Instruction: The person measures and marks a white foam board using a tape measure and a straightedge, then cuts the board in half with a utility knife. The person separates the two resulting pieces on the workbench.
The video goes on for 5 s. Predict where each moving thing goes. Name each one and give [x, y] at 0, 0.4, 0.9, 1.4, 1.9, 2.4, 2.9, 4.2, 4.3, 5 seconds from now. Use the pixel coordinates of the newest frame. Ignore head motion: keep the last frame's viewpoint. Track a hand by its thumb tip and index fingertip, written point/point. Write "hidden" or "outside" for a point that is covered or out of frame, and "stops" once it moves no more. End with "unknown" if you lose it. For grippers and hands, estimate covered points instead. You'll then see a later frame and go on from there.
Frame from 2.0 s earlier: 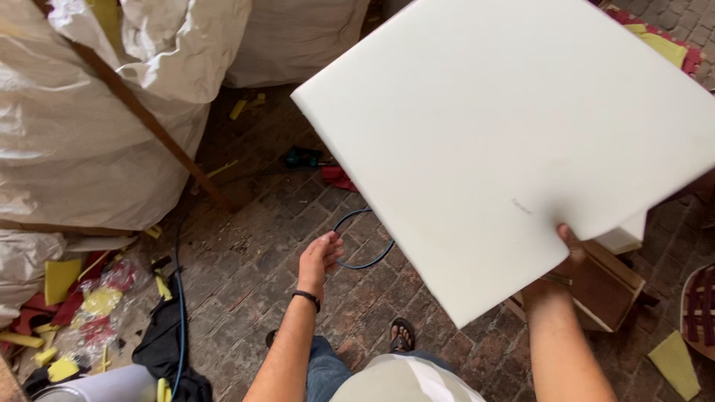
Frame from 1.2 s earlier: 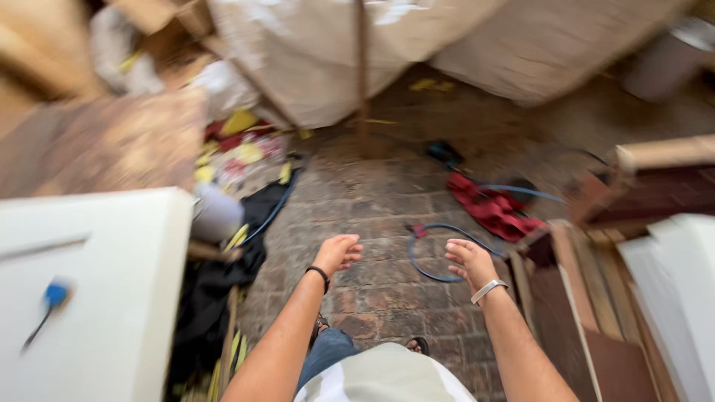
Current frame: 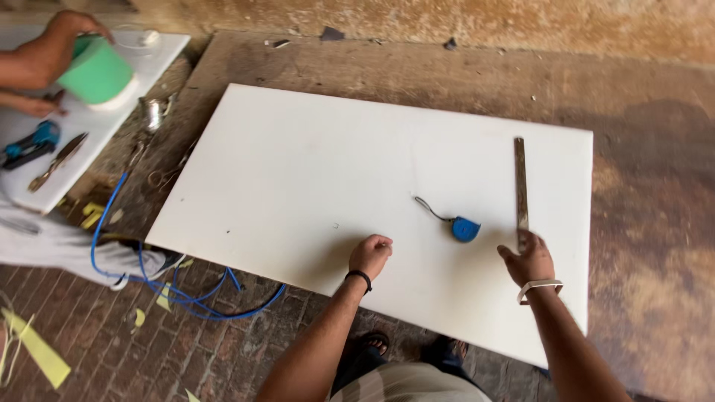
large rectangular white foam board: [385, 212] [385, 212] [385, 212] [385, 212] [385, 212] [385, 212] [385, 212] [362, 167] [366, 146] [470, 175]
blue tape measure: [465, 229] [465, 229] [433, 208] [310, 237] [308, 235] [305, 260] [293, 306] [287, 260] [277, 246] [382, 25]
long flat metal blade: [521, 192] [537, 177] [516, 182] [492, 203] [480, 206] [473, 202] [357, 173] [389, 16] [438, 0] [508, 369]
left hand: [387, 248]/[389, 244] [415, 246]/[406, 232] [433, 235]/[432, 220] [324, 238]/[319, 235] [330, 234]/[325, 233] [324, 256]/[317, 256] [307, 293]/[312, 301] [322, 255]/[298, 254] [312, 236]/[287, 228] [405, 31]/[396, 19]
right hand: [497, 249]/[519, 231] [498, 233]/[517, 223] [511, 235]/[511, 227] [506, 235]/[510, 223] [501, 233]/[508, 222] [496, 227]/[493, 223] [388, 183]/[387, 185] [419, 45]/[412, 46] [454, 26]/[448, 28] [507, 314]/[499, 302]

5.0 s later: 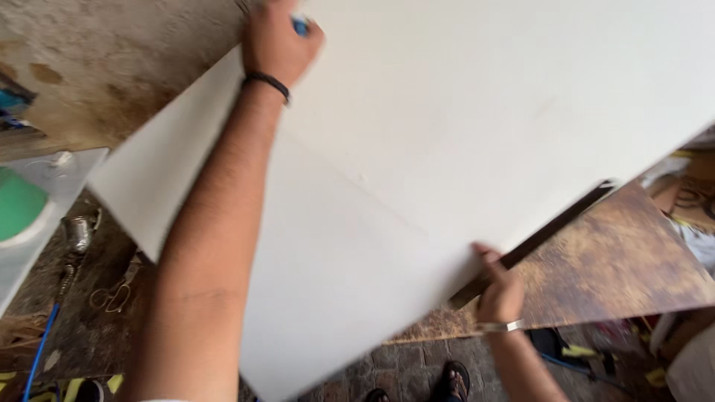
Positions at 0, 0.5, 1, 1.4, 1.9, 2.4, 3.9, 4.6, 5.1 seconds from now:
large rectangular white foam board: [413, 145] [422, 184] [429, 192] stops
blue tape measure: [298, 26] [357, 285] [357, 303] [399, 314] [450, 277] [398, 232] [401, 234] [399, 234] [403, 227]
long flat metal blade: [531, 246] [472, 258] [489, 252] [486, 264] [476, 247] hidden [487, 274] [474, 304] [480, 303]
left hand: [313, 37]/[301, 30] [362, 271]/[367, 284] [356, 281]/[365, 293] [409, 303]/[407, 301] [456, 288]/[440, 262] [419, 235]/[403, 233] [410, 232]/[408, 234] [409, 233]/[407, 234] [409, 226]/[410, 229]
right hand: [489, 252]/[478, 246] [460, 276]/[447, 282] [473, 268]/[466, 278] [468, 286]/[467, 295] [461, 273]/[466, 275] [667, 195]/[671, 197] [481, 277]/[485, 270] [465, 285]/[470, 263] [470, 284]/[477, 263]

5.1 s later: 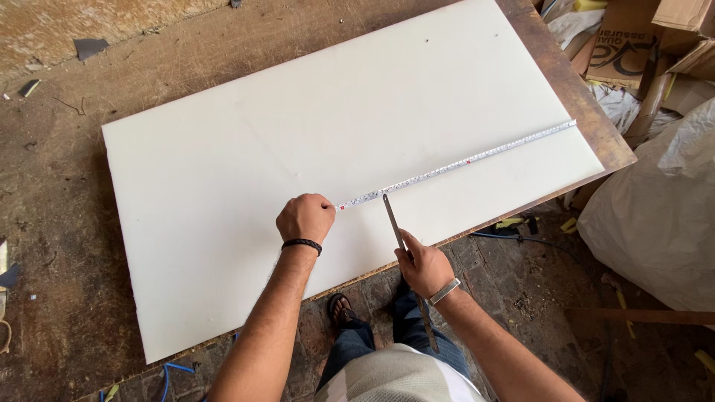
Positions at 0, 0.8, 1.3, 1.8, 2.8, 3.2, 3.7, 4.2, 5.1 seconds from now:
blue tape measure: [321, 211] [318, 220] [319, 222] [318, 220] [319, 223] [318, 220] [320, 220] [309, 155] [274, 87]
long flat metal blade: [411, 268] [411, 268] [402, 267] [400, 264] [401, 268] [397, 267] [418, 292] [405, 253] [365, 164]
left hand: [327, 208]/[328, 211] [328, 215]/[324, 217] [326, 215]/[323, 218] [327, 215]/[324, 219] [326, 217]/[324, 221] [325, 217]/[324, 220] [327, 215]/[326, 218] [314, 150]/[317, 152] [282, 85]/[283, 88]
right hand: [399, 252]/[402, 229] [399, 255]/[398, 233] [391, 251]/[389, 229] [392, 250]/[390, 229] [393, 252]/[391, 235] [392, 255]/[390, 236] [400, 264]/[399, 246] [389, 227]/[394, 207] [349, 141]/[349, 133]

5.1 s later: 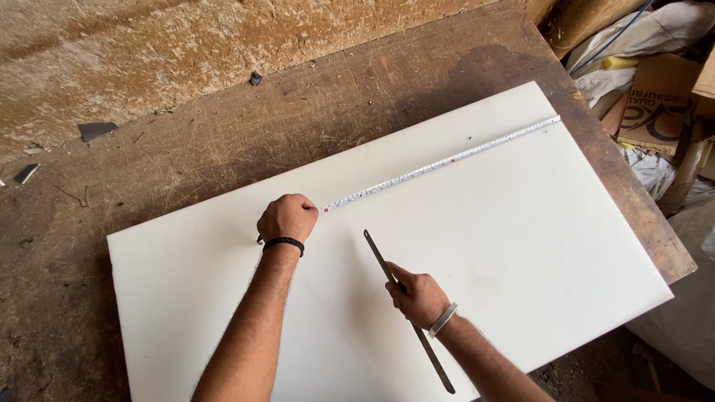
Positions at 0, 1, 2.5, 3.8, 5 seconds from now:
blue tape measure: [304, 212] [290, 219] [292, 223] [297, 339] hidden
long flat metal blade: [409, 310] [388, 274] [392, 294] [480, 385] outside
left hand: [312, 211]/[313, 213] [309, 215]/[305, 218] [308, 216]/[305, 218] [319, 304]/[304, 289] outside
right hand: [390, 283]/[387, 264] [375, 252]/[372, 231] [374, 258]/[370, 239] [471, 365]/[475, 352] outside

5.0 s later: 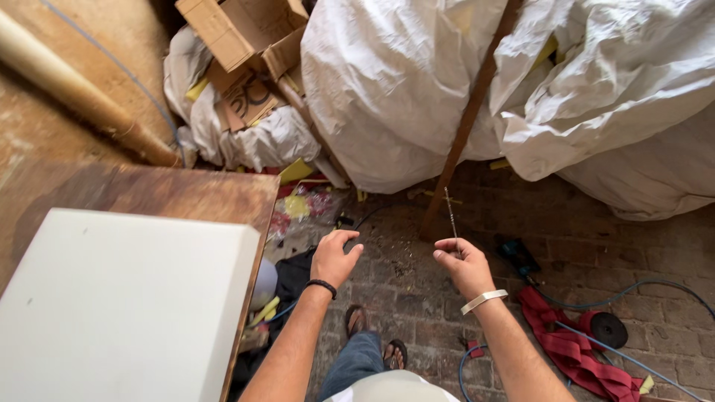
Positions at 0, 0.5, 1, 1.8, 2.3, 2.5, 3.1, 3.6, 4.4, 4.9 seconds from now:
long flat metal blade: [454, 229] [489, 102] [502, 84] [330, 140] [242, 323] [259, 329] outside outside outside outside
long wooden straightedge: [475, 106] [475, 106] [508, 70] [339, 168] [217, 385] outside outside outside outside outside
left hand: [359, 246]/[355, 235] [416, 124]/[411, 117] [442, 113]/[435, 109] [384, 198]/[355, 196] [223, 380]/[226, 373] outside outside outside outside outside
right hand: [435, 253]/[436, 248] [477, 121]/[476, 119] [516, 33]/[518, 26] [331, 151]/[323, 152] [255, 332]/[259, 325] [268, 337]/[268, 339] outside outside outside outside

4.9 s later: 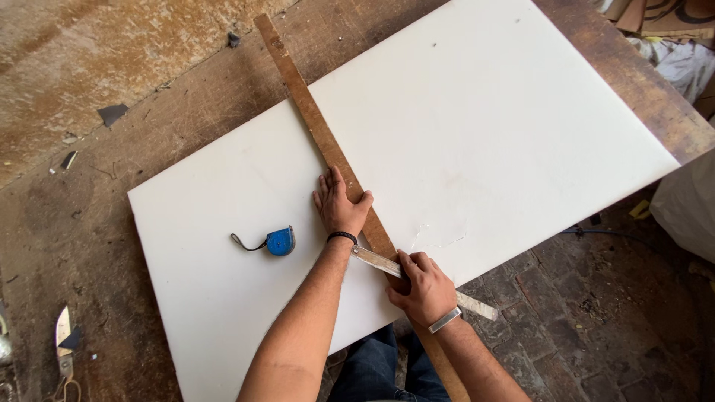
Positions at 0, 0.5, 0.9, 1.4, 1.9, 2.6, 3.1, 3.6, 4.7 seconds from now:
long flat metal blade: [425, 283] [466, 258] [584, 304] [536, 324] [444, 322] [442, 320] [447, 327] [446, 328] [425, 231]
long wooden straightedge: [369, 221] [375, 231] [393, 256] [393, 256] [385, 248] [382, 247] [374, 231] [375, 229] [384, 241]
thin white foam strand: [422, 234] [474, 254] [513, 268] [500, 266] stops
left hand: [368, 194]/[332, 166] [370, 191]/[341, 170] [514, 273]/[509, 273] [465, 219]/[466, 200] [377, 201]/[339, 175] [376, 201]/[338, 175] [378, 205]/[340, 178] [380, 207]/[342, 180] [374, 224]/[342, 170]
right hand: [389, 293]/[399, 249] [442, 271]/[441, 258] [554, 289]/[550, 276] [509, 319]/[513, 312] [412, 323]/[426, 286] [411, 322]/[425, 285] [414, 327]/[425, 286] [413, 329]/[425, 289] [414, 252]/[437, 220]

